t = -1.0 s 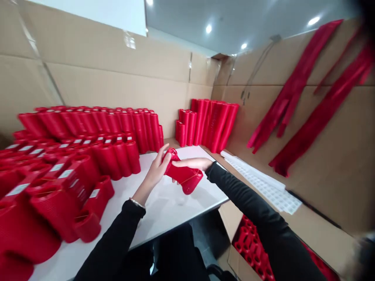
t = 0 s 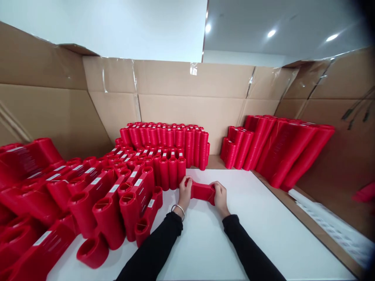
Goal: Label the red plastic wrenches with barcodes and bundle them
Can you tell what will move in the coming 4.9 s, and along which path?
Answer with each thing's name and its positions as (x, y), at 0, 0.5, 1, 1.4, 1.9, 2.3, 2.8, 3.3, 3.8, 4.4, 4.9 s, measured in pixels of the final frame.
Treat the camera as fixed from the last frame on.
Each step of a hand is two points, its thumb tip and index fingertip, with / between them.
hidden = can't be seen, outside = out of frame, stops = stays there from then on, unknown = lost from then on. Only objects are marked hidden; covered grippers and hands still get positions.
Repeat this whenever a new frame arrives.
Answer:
right hand: (215, 184)/(211, 188) (217, 182)/(214, 186) (217, 183)/(211, 187) (217, 183)/(211, 187) (216, 183)/(211, 188) (217, 182)/(216, 186) (221, 181)/(219, 188) (217, 185)/(215, 189) (227, 179)/(225, 186) (219, 191)/(221, 195) (213, 193)/(212, 180)

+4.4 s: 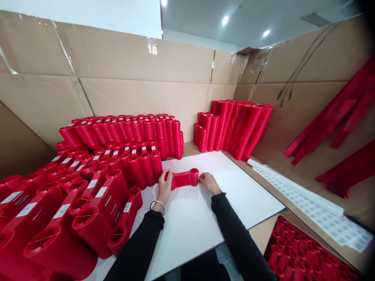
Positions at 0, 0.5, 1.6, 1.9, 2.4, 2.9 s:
small stack of red plastic wrenches: (183, 180) (182, 179) (182, 175) (181, 182) (177, 212) (179, 214)
left hand: (171, 171)/(173, 173) (171, 171)/(170, 171) (171, 171)/(171, 169) (169, 176)/(169, 175) (166, 207)/(166, 209) (171, 220)/(174, 209)
right hand: (197, 175)/(198, 178) (192, 179)/(189, 167) (192, 177)/(188, 166) (192, 184)/(190, 172) (189, 216)/(184, 201) (188, 222)/(185, 198)

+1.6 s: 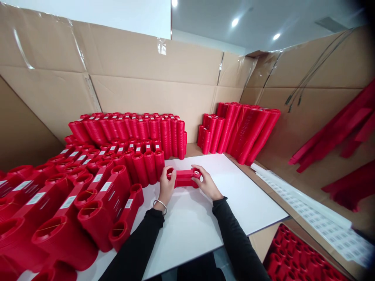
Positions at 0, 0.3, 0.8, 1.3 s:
small stack of red plastic wrenches: (184, 175) (184, 182) (178, 211) (180, 214)
left hand: (174, 170)/(174, 169) (172, 175)/(172, 174) (168, 206)/(167, 207) (171, 219)/(174, 208)
right hand: (194, 178)/(191, 166) (195, 185)/(193, 172) (190, 217)/(185, 201) (189, 222)/(186, 198)

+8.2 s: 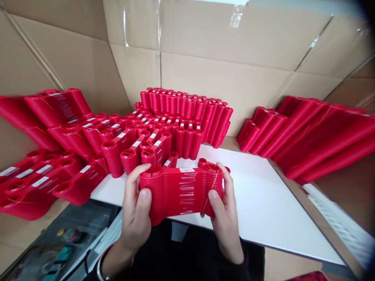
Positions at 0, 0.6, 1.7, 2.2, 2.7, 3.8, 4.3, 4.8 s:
thick bundle of barcode-labeled red wrenches: (182, 192) (181, 197) (185, 201) (190, 207) (191, 212) (190, 217) (189, 206) (189, 198)
left hand: (145, 184)/(148, 167) (132, 206)/(142, 174) (152, 181)/(157, 172) (162, 185)/(168, 175) (166, 191)/(172, 177) (157, 192)/(164, 178) (159, 181)/(163, 164) (161, 176)/(166, 164)
right hand: (211, 188)/(218, 165) (211, 196)/(222, 169) (203, 189)/(199, 180) (208, 191)/(204, 193) (212, 196)/(205, 202) (210, 210)/(201, 200) (220, 187)/(210, 191) (215, 176)/(212, 188)

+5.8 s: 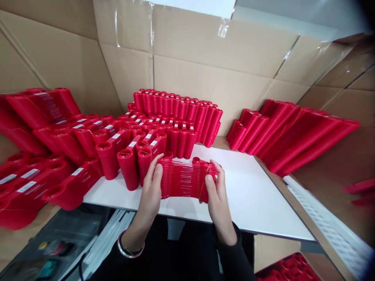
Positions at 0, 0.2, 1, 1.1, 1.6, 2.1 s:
thick bundle of barcode-labeled red wrenches: (185, 180) (184, 179) (188, 186) (188, 187) (188, 189) (191, 193)
left hand: (158, 163)/(162, 154) (157, 163)/(158, 152) (175, 209)/(167, 165) (175, 211)/(168, 167) (176, 213)/(166, 174) (177, 222)/(163, 174)
right hand: (209, 174)/(209, 161) (209, 171)/(208, 161) (213, 169)/(207, 163) (213, 170)/(207, 162) (213, 170)/(210, 157) (212, 188)/(215, 164)

